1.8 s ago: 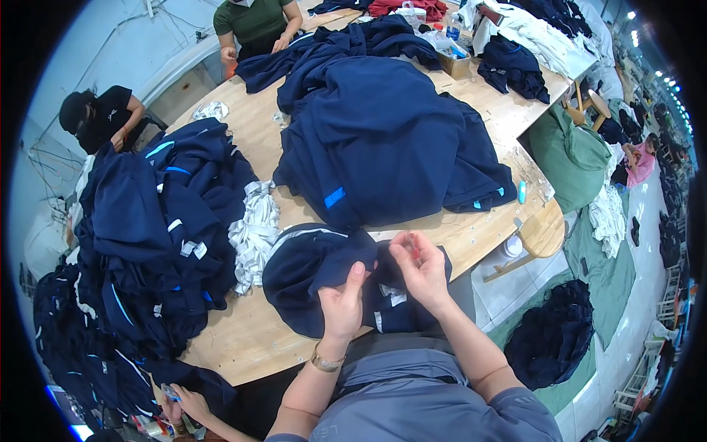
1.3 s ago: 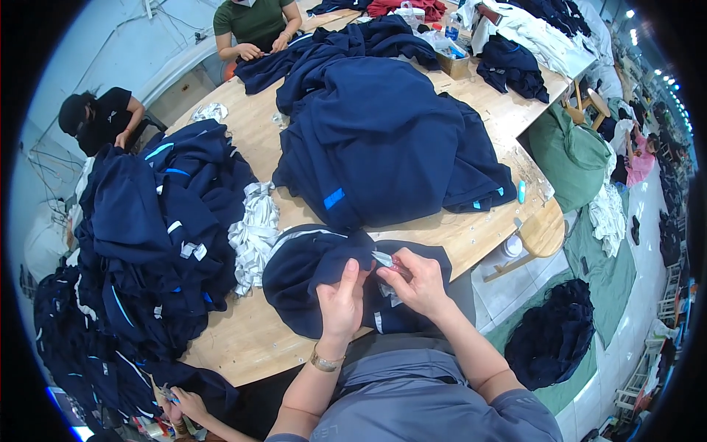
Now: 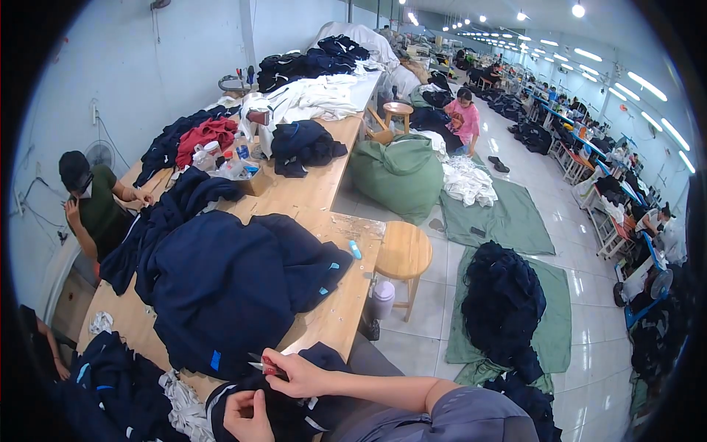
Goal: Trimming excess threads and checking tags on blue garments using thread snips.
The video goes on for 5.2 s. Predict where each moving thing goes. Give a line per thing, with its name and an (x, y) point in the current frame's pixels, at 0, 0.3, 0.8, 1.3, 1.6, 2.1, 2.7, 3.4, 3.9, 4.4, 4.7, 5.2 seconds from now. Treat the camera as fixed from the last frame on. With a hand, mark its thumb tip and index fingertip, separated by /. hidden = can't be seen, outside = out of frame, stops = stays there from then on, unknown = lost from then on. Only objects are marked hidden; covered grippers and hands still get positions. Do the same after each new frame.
navy garment with white trim: (285, 407) (287, 405) (270, 404) (267, 412) (267, 413) (264, 412) (264, 412) (265, 412) (266, 412) (268, 411) (269, 413) (278, 400)
red-handled thread snips: (266, 366) (263, 366) (286, 323) (287, 357) (278, 371) (276, 371) (280, 372) (274, 375) (273, 373) (272, 375) (271, 360) (323, 303)
left hand: (260, 396)/(245, 385) (254, 395)/(255, 391) (243, 379)/(246, 379) (229, 382)/(238, 382) (232, 384)/(242, 381) (232, 384)/(242, 381) (232, 385)/(242, 382) (240, 384)/(242, 381) (239, 384)/(239, 374) (244, 382)/(243, 370) (244, 383)/(242, 370) (240, 389)/(224, 385)
right hand: (267, 380)/(267, 369) (267, 385)/(265, 372) (284, 350)/(289, 336) (274, 373)/(288, 358) (279, 383)/(287, 367) (278, 384)/(287, 364) (282, 383)/(288, 364) (277, 387)/(284, 367) (276, 385)/(284, 364) (277, 385)/(284, 365) (276, 378)/(284, 360) (317, 314)/(311, 312)

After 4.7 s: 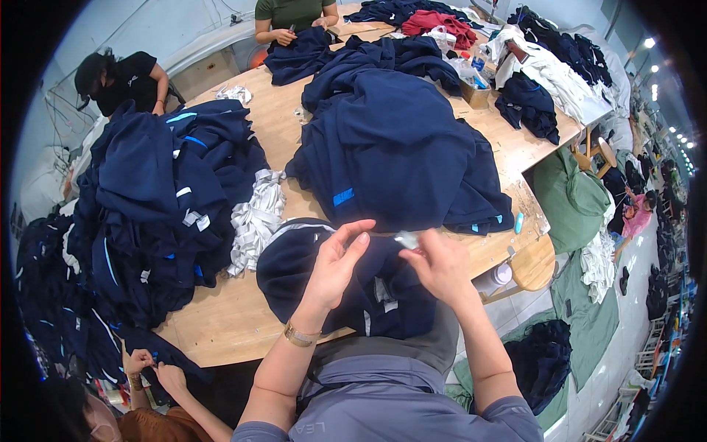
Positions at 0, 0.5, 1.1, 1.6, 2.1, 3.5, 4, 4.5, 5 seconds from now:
navy garment with white trim: (358, 281) (371, 276) (360, 259) (366, 274) (357, 272) (378, 266) (383, 263) stops
red-handled thread snips: (410, 242) (505, 243) (523, 226) (462, 232) (427, 258) (386, 301) (411, 277) (399, 275) (398, 276)
left hand: (368, 238)/(374, 225) (340, 236)/(329, 221) (241, 245)/(241, 247) (354, 260)/(352, 253) (309, 233)/(304, 231) (357, 263)/(362, 269) (351, 253)/(364, 253) (356, 257)/(371, 257) (362, 263)/(372, 268)
right hand: (398, 259)/(419, 252) (486, 245)/(493, 240) (515, 227)/(517, 220) (443, 244)/(452, 240) (412, 261)/(423, 264) (392, 285)/(388, 272) (394, 285)/(407, 281) (388, 279)/(407, 282) (386, 281)/(406, 282)

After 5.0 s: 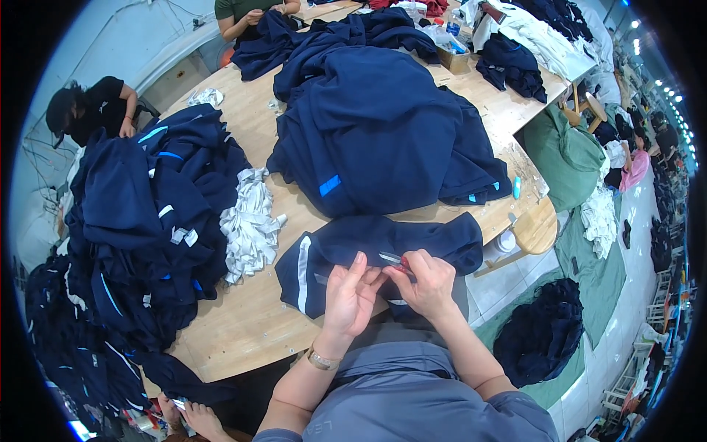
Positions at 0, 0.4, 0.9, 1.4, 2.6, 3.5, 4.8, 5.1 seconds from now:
navy garment with white trim: (379, 246) (383, 250) (381, 248) (382, 251) (381, 252) (393, 265) (379, 263) (380, 263)
red-handled thread snips: (398, 262) (426, 242) (405, 274) (414, 275) (423, 246) (435, 231) (406, 258) (406, 257)
left hand: (357, 255)/(368, 258) (356, 253)/(367, 244) (344, 250)/(365, 247) (336, 243)/(358, 243) (366, 250)/(368, 250) (385, 262)/(385, 246) (361, 236)/(363, 237) (368, 239)/(368, 242)
right hand: (385, 269)/(407, 267) (409, 253)/(418, 257) (387, 269)/(405, 263) (387, 268)/(409, 267) (390, 249)/(410, 252) (413, 247)/(425, 241) (397, 270)/(415, 262) (397, 267)/(418, 262)

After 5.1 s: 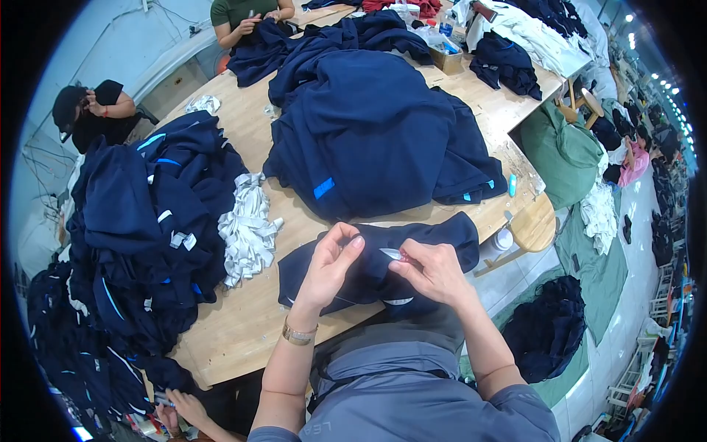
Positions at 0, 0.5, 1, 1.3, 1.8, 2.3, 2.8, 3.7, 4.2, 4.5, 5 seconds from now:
navy garment with white trim: (373, 263) (372, 263) (377, 261) (375, 268) (373, 265) (355, 266) (377, 255) (385, 264) (374, 265) stops
red-handled thread snips: (399, 256) (395, 257) (408, 241) (423, 216) (411, 228) (389, 240) (429, 221) (454, 228) (388, 243) (388, 248) (389, 250)
left hand: (360, 240)/(361, 243) (356, 240)/(357, 239) (359, 242)/(358, 242) (364, 229)/(359, 221) (308, 242)/(304, 248) (323, 240)/(325, 231) (397, 269)/(399, 252) (365, 232)/(366, 254) (355, 227)/(368, 235) stops
right hand: (390, 267)/(412, 261) (386, 267)/(407, 262) (399, 249)/(413, 250) (394, 232)/(413, 229) (395, 232)/(411, 224) (365, 271)/(379, 254) (425, 260)/(425, 235) (414, 228)/(435, 230) (380, 255)/(400, 251) (378, 259)/(402, 252) (380, 261)/(402, 253)

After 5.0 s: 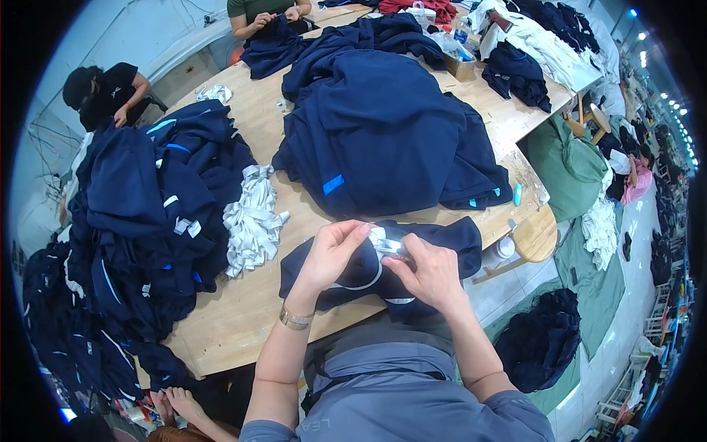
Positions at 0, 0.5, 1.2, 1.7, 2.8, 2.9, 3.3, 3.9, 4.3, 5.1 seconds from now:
red-handled thread snips: (395, 250) (393, 258) (393, 256) (390, 255) (376, 292) (382, 289) (400, 250) (383, 261) (381, 261) (403, 242)
left hand: (366, 227)/(379, 232) (364, 225)/(376, 230) (366, 225)/(377, 230) (369, 227)/(380, 231) (324, 231)/(337, 233) (319, 234)/(331, 235) (343, 251)/(350, 253) (346, 250)/(357, 250) (350, 252)/(357, 251) (338, 244)/(350, 247)
right hand: (386, 260)/(408, 254) (384, 266)/(406, 263) (385, 265)/(407, 262) (382, 266)/(403, 261) (381, 282)/(381, 278) (381, 285)/(384, 279) (387, 259)/(400, 261) (376, 271)/(397, 265) (374, 274)/(398, 268) (400, 253)/(404, 264)

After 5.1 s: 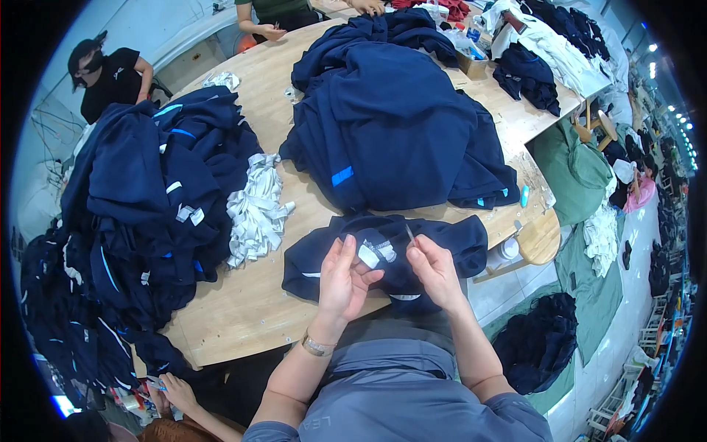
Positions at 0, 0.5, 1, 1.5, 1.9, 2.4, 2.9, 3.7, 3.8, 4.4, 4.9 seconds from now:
navy garment with white trim: (389, 250) (390, 249) (389, 254) (380, 250) (376, 251) (379, 252) (373, 250) (383, 239) (383, 238) (375, 249) (371, 255)
red-handled thread snips: (412, 238) (390, 258) (414, 239) (461, 230) (445, 233) (442, 234) (392, 245) (369, 253) (366, 254) (397, 237) (476, 239)
left hand: (345, 237)/(358, 241) (344, 238)/(352, 243) (339, 238)/(346, 243) (295, 236)/(290, 226) (316, 236)/(308, 226) (305, 232)/(310, 227) (316, 238)/(323, 230) (334, 248)/(338, 234) (335, 248)/(338, 234) (339, 249)/(337, 232) (278, 260)/(267, 251)
right hand: (408, 249)/(411, 260) (388, 269)/(404, 264) (407, 252)/(419, 253) (453, 233)/(449, 245) (436, 236)/(437, 246) (433, 238)/(432, 247) (383, 260)/(402, 264) unknown

